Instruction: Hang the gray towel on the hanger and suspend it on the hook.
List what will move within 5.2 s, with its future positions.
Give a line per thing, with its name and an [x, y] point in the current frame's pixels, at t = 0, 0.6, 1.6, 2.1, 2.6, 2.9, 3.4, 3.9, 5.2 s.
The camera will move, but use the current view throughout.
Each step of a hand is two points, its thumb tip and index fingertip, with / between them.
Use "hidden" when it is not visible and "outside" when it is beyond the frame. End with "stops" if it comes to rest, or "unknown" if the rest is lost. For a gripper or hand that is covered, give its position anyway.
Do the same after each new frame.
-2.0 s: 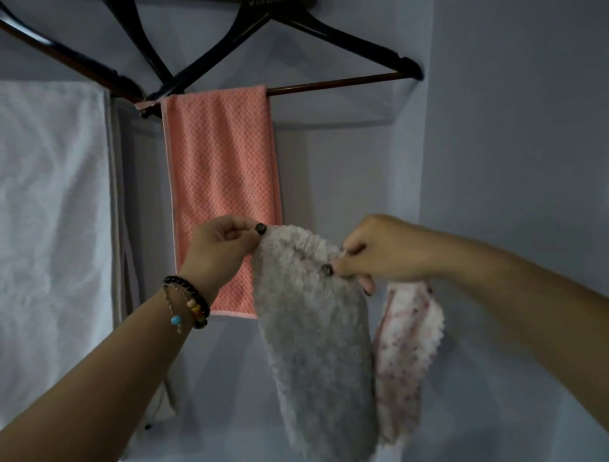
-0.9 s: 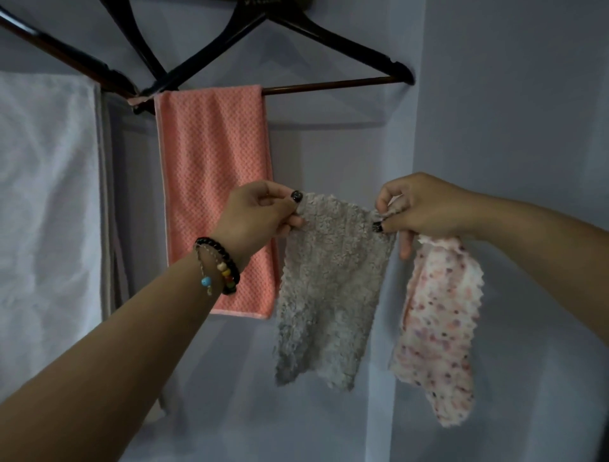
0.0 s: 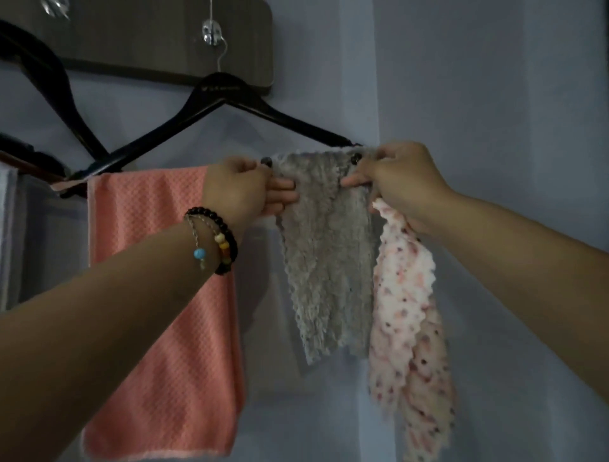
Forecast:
gray fluffy towel: [325, 243] [285, 225] [249, 238] [276, 221] [302, 213] [298, 213] [272, 210] [279, 213] [294, 207]
pink speckled cloth: [411, 329] [388, 287] [355, 293] [367, 294] [341, 347] [367, 345] [359, 353] [358, 364] [376, 337]
left hand: [261, 168]/[271, 169] [267, 170]/[265, 156] [264, 181]/[255, 180] [239, 235]/[236, 219] [267, 207]/[275, 198] [276, 229]/[281, 216] [268, 245]/[265, 224] [210, 193]/[249, 216] [279, 211]/[257, 210]
right hand: [363, 164]/[362, 172] [318, 179]/[319, 173] [263, 197]/[290, 192] [289, 159]/[307, 178] [351, 193]/[355, 181] [347, 209]/[342, 194] [316, 234]/[323, 246] [318, 239]/[318, 247] [325, 209]/[336, 201]

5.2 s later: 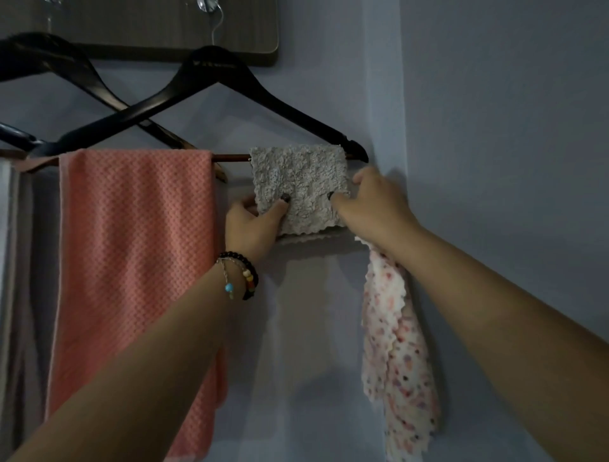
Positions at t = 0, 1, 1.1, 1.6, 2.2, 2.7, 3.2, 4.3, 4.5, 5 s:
gray fluffy towel: [300, 191] [315, 180] stops
pink speckled cloth: [398, 348] outside outside outside hidden hidden hidden hidden hidden hidden
left hand: [284, 196]/[262, 197] outside outside unknown
right hand: [334, 192]/[351, 182] outside outside outside unknown

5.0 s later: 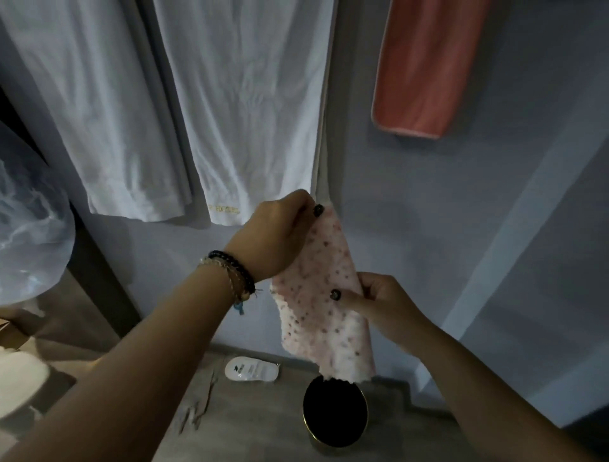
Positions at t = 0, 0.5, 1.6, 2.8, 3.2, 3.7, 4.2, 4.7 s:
pink speckled cloth: [322, 297] [318, 205] [339, 128] outside outside outside outside outside
left hand: [314, 204]/[308, 220] [332, 80]/[327, 101] [370, 61]/[369, 36] outside outside outside outside outside
right hand: [332, 296]/[329, 289] [344, 241]/[346, 222] [400, 59]/[398, 56] outside outside outside outside outside

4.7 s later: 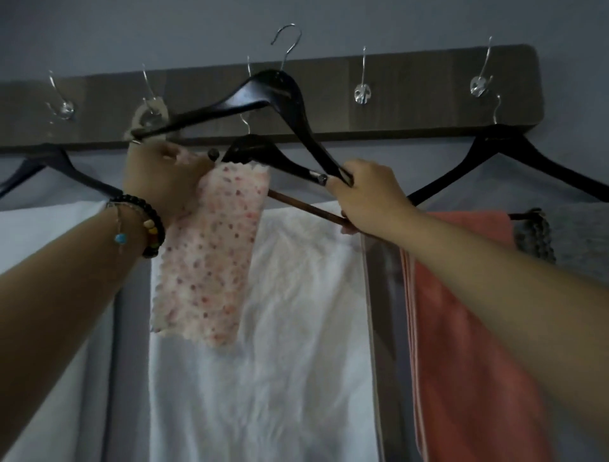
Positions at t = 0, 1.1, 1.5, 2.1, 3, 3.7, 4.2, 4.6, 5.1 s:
pink speckled cloth: [209, 252] outside outside hidden hidden hidden hidden hidden [222, 303]
dark wooden hanger: [262, 129] hidden hidden hidden hidden hidden hidden hidden [321, 129]
left hand: [212, 150]/[200, 162] [403, 413]/[359, 393] outside unknown
right hand: [327, 175]/[335, 189] outside unknown

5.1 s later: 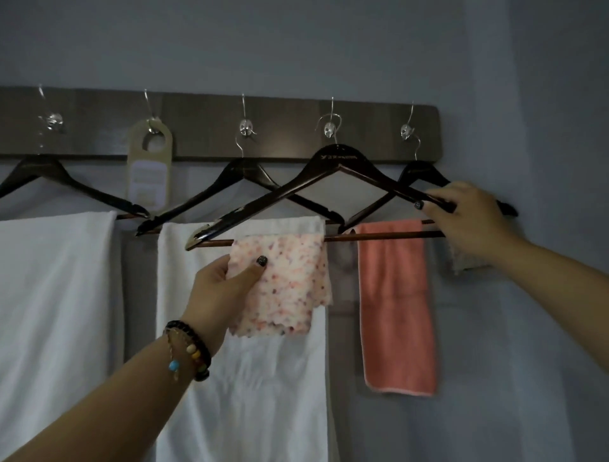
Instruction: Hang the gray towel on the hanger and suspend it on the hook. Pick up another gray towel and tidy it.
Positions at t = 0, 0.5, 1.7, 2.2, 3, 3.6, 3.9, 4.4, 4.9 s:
pink speckled cloth: [279, 283] [304, 214] [308, 233] [314, 250] hidden hidden hidden hidden hidden
dark wooden hanger: [337, 186] [342, 150] [341, 175] [341, 184] hidden hidden hidden hidden hidden
left hand: [262, 256]/[260, 254] [292, 211]/[292, 209] [294, 255]/[297, 255] [287, 280]/[282, 275] outside outside outside outside outside
right hand: [422, 202]/[414, 198] [400, 165]/[397, 159] [393, 186]/[393, 177] [395, 207]/[403, 186] outside outside outside outside outside

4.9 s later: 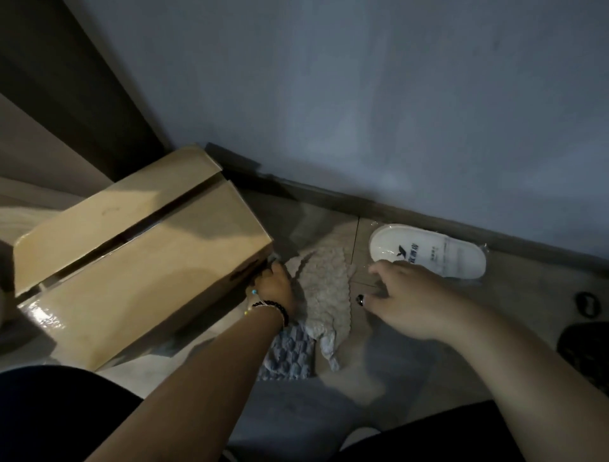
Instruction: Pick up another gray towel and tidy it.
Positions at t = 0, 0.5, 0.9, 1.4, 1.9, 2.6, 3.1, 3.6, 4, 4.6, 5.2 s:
light gray fluffy towel: [322, 293] [324, 259] [393, 228] [402, 293] outside hidden hidden hidden hidden hidden hidden
gray waffle-textured towel: [287, 352] [287, 352] [286, 323] [286, 314] hidden hidden hidden hidden hidden hidden hidden
left hand: [283, 283]/[271, 264] [334, 239]/[330, 212] [277, 314]/[253, 314] [264, 315]/[256, 325] unknown
right hand: [356, 289]/[363, 269] [327, 265]/[313, 243] [393, 196]/[405, 203] [380, 258]/[396, 257] outside unknown

